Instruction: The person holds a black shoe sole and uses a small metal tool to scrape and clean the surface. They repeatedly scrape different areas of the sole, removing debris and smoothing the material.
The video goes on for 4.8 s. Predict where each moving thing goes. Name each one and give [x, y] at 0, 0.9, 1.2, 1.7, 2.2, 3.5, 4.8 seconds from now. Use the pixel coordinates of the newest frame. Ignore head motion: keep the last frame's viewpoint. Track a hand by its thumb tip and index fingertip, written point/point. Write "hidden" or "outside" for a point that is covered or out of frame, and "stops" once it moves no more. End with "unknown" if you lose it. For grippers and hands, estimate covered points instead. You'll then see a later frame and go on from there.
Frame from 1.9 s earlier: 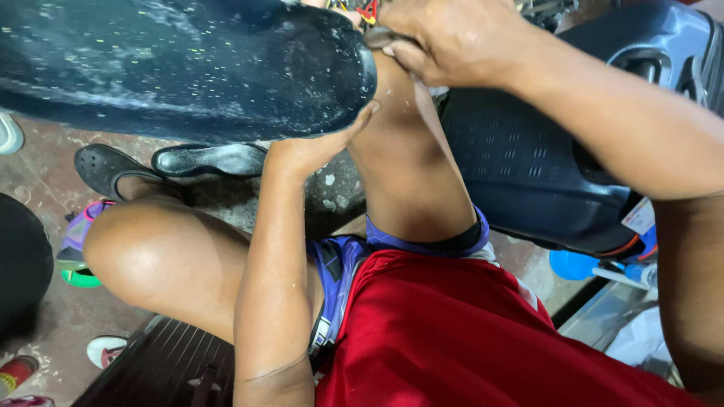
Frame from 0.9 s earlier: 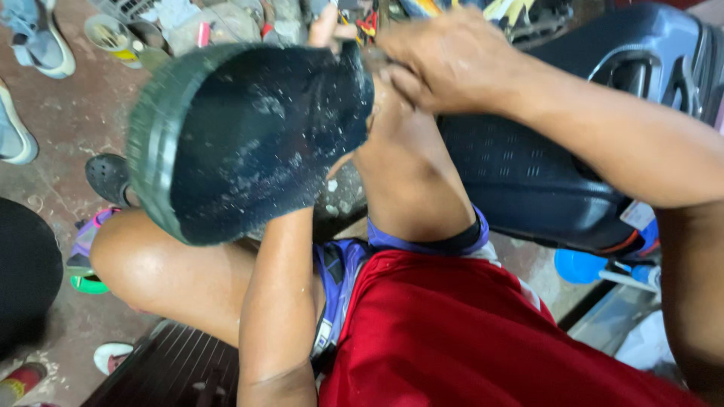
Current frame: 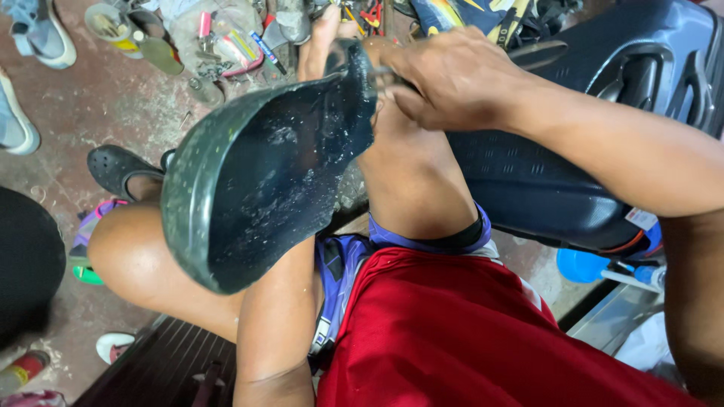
black shoe sole: [277, 170] [293, 209] [305, 194] [313, 189] [326, 162] [348, 164] [329, 175]
metal scissors: [452, 70] [344, 62] [339, 65] [334, 67] [341, 45] [346, 55] [344, 82]
left hand: [375, 103]/[311, 43] [325, 79]/[253, 37] [263, 97]/[209, 54] [273, 96]/[277, 83] [277, 74]/[266, 50] [317, 109]/[308, 99] [274, 92]/[286, 104]
right hand: [398, 92]/[378, 58] [310, 61]/[311, 46] [304, 76]/[310, 54] [297, 74]/[303, 53] [303, 57]/[306, 32] [318, 81]/[320, 50] [309, 99]/[309, 65]

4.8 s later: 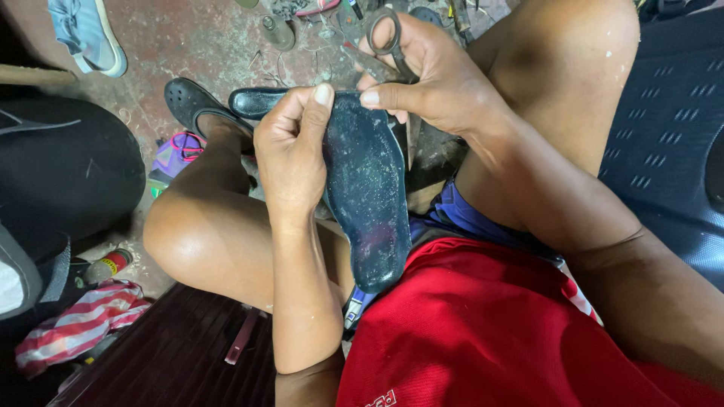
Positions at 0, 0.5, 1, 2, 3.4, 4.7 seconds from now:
black shoe sole: [369, 190] [371, 208] [368, 188] [385, 207] [421, 185] [461, 184]
metal scissors: [407, 85] [414, 90] [570, 44] [578, 53] [599, 70] [546, 96]
left hand: [325, 89]/[337, 99] [324, 92]/[348, 114] [430, 47]/[406, 65] [432, 37]/[426, 40] [456, 15]/[426, 27] [424, 59]/[426, 38]
right hand: [363, 100]/[370, 58] [368, 141]/[361, 83] [468, 99]/[479, 72] [470, 94]/[491, 74] [504, 106]/[500, 87] [516, 105]/[523, 84]

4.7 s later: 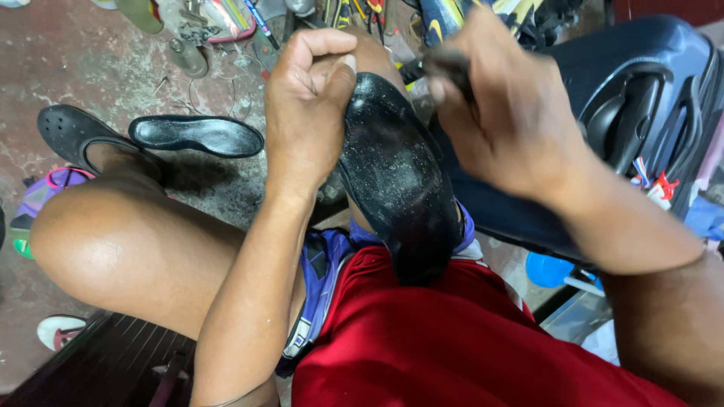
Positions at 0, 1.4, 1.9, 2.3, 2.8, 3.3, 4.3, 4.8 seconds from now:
metal scissors: [458, 74] [459, 114] [452, 100] [447, 112] [457, 104] [458, 140] [451, 118] [452, 115]
left hand: [351, 61]/[351, 41] [335, 62]/[330, 50] [332, 61]/[327, 51] [332, 60]/[329, 47] [333, 67]/[327, 48] [346, 72]/[342, 45] [333, 66]/[333, 52] [337, 64]/[333, 50]
right hand: [436, 85]/[439, 63] [399, 94]/[408, 84] [396, 96]/[402, 83] [400, 87]/[406, 75] [400, 103]/[403, 90] [415, 127]/[414, 112] [398, 115]/[398, 98] [404, 102]/[408, 90]

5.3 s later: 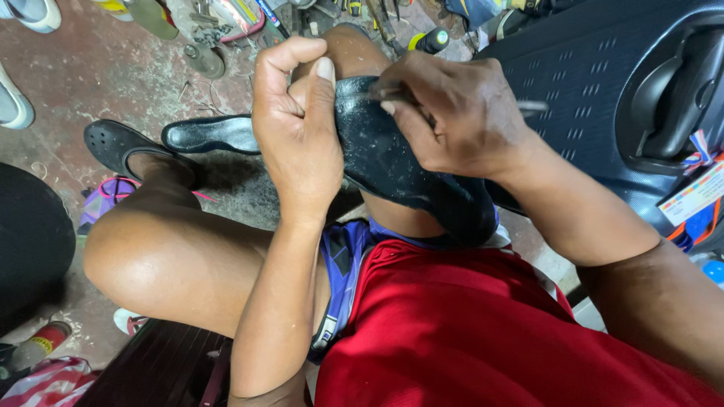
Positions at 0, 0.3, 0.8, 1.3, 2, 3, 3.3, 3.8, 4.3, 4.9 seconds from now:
black shoe sole: [402, 167] [395, 171] [392, 173] [383, 180] [378, 180] [385, 172] [385, 171] [386, 167] stops
metal scissors: [452, 99] [446, 109] [418, 109] [420, 125] [423, 105] [428, 92] [432, 99] [427, 94] [419, 91] [416, 88]
left hand: [326, 68]/[318, 52] [321, 64]/[315, 54] [314, 70]/[312, 72] [309, 67]/[306, 71] [306, 65]/[299, 67] [303, 98]/[301, 71] [306, 90]/[308, 64] [301, 82]/[299, 59] [300, 82]/[294, 56] [306, 87]/[303, 60]
right hand: [388, 103]/[388, 92] [384, 118]/[381, 111] [381, 105]/[379, 97] [367, 131]/[365, 122] [356, 118]/[349, 102] [359, 102]/[368, 83] [363, 112]/[365, 100] [368, 117]/[355, 107] [361, 104]/[359, 92] [359, 100]/[358, 86]

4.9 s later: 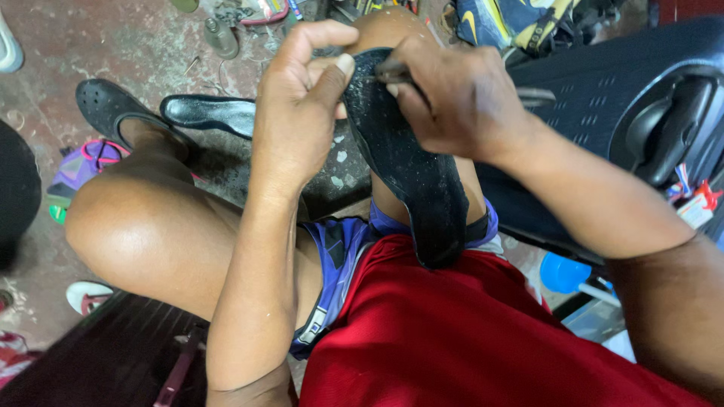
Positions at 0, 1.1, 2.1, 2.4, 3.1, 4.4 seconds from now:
black shoe sole: [409, 156] [408, 165] [410, 172] [415, 161] [323, 147] [379, 127]
metal scissors: [458, 84] [456, 100] [467, 99] [485, 82] [402, 65] [539, 19]
left hand: [351, 64]/[353, 38] [344, 63]/[349, 41] [340, 65]/[347, 44] [358, 75]/[370, 51] [205, 35]/[218, 38] [340, 5]/[398, 22]
right hand: [399, 87]/[401, 73] [393, 99]/[390, 88] [391, 120]/[395, 112] [441, 88]/[447, 74] [343, 98]/[360, 51] [451, 48]/[455, 30]

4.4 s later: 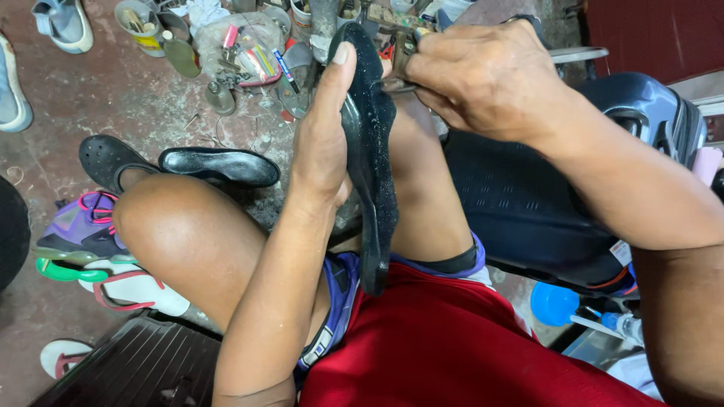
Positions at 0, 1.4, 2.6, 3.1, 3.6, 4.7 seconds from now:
black shoe sole: [369, 153] [391, 132] [388, 143] [385, 143] stops
metal scissors: [492, 68] [440, 87] [466, 121] [448, 119] [454, 100] [448, 110]
left hand: [337, 56]/[383, 70] [322, 56]/[344, 33] [354, 85]/[342, 96] [351, 79]/[340, 101] [351, 80]/[336, 109] [346, 84]/[327, 114]
right hand: [426, 90]/[428, 75] [408, 108]/[421, 75] [412, 141]/[413, 130] [401, 117]/[411, 101] [400, 118]/[409, 99] [405, 113]/[415, 97]

